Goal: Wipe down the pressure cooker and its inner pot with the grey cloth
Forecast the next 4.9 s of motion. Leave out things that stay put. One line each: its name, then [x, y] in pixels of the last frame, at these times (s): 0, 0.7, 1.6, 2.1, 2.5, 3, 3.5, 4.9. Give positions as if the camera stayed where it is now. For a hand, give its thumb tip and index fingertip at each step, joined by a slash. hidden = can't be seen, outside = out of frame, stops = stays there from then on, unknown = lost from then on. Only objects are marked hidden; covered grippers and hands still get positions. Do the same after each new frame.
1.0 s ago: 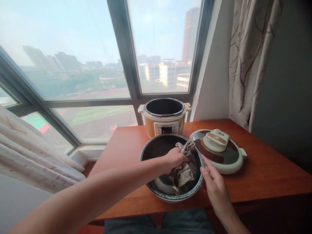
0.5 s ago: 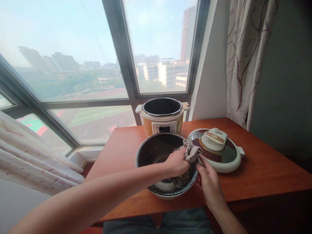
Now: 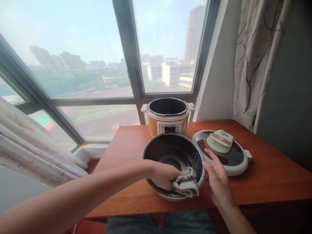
grey cloth: [186, 183] [185, 183] [191, 163] [170, 189] [180, 184] [185, 176] [183, 165] [157, 173]
left hand: [169, 188]/[184, 191] [168, 189]/[179, 190] [192, 165]/[197, 156] [159, 182]/[174, 191] [165, 188]/[176, 190] [192, 181]/[193, 172] [188, 152]/[188, 149] [151, 166]/[153, 172]
right hand: [202, 160]/[205, 150] [200, 149]/[200, 144] [202, 159]/[201, 150] [203, 157]/[209, 147] [205, 154]/[203, 148] [206, 160]/[203, 151] [204, 163]/[199, 157] [198, 161]/[199, 153]

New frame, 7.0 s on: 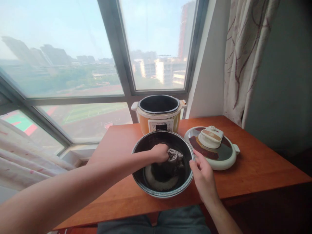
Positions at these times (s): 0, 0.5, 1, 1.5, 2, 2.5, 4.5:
grey cloth: [173, 160] [172, 176] [151, 172] [166, 160] [160, 181] [177, 171] [120, 146]
gold inner pot with black lining: [163, 164] [164, 165] [164, 165] [163, 165] [163, 167] [163, 171] [166, 167]
left hand: [164, 157]/[168, 156] [162, 174]/[172, 186] [151, 166]/[155, 167] [162, 153]/[167, 152] [164, 183]/[164, 183] [177, 157]/[179, 155] [120, 138]/[120, 128]
right hand: [190, 158]/[191, 150] [190, 159]/[190, 151] [190, 159]/[191, 151] [190, 159]/[190, 151] [190, 158]/[188, 151] [190, 157]/[189, 149] [196, 153]/[195, 147]

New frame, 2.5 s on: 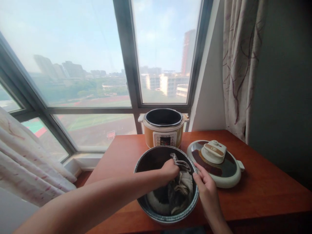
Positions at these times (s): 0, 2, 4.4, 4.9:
grey cloth: [180, 186] [129, 155] hidden [188, 161]
gold inner pot with black lining: [167, 184] [169, 180] [154, 175] [164, 186]
left hand: [180, 171]/[182, 168] [130, 147]/[129, 138] [172, 190]/[176, 201] [152, 180]/[158, 175]
right hand: [193, 171]/[192, 163] [199, 167]/[198, 161] unknown

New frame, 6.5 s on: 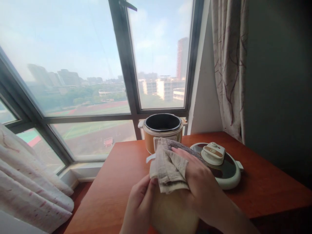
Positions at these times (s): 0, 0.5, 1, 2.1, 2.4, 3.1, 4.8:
grey cloth: [171, 165] [175, 145] [170, 143] [168, 168] [174, 186] [175, 164] [163, 162]
gold inner pot with black lining: [173, 198] [175, 190] [174, 192] [166, 186] [164, 185] [166, 186] [145, 174]
left hand: [160, 180]/[166, 180] [156, 178]/[162, 179] [156, 172]/[161, 172] unknown
right hand: [177, 179]/[167, 153] [177, 146]/[171, 145] [171, 148]/[169, 150] [167, 184]/[159, 163] [184, 209]/[177, 188] [177, 174]/[177, 151] [161, 178]/[159, 156]

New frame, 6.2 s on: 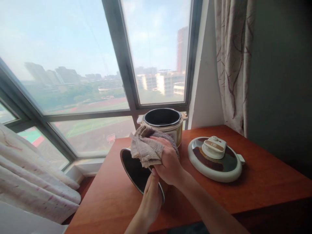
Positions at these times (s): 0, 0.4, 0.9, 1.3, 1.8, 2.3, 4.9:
grey cloth: [149, 146] [158, 155] [165, 182] [159, 171] [151, 157] [162, 171] hidden
gold inner pot with black lining: hidden [145, 167] [147, 163] [145, 166] [141, 167] [145, 164] [144, 177]
right hand: [152, 157]/[143, 140] [161, 172]/[155, 151] [166, 202]/[165, 181] unknown

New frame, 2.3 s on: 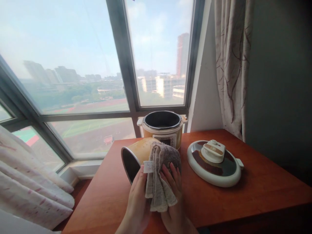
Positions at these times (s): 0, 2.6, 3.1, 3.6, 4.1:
grey cloth: [162, 174] hidden [174, 147] [171, 139] [156, 181]
gold inner pot with black lining: [145, 167] [144, 180] [141, 181] [138, 181] [135, 181]
left hand: [147, 166]/[152, 160] [107, 191]/[114, 171] unknown

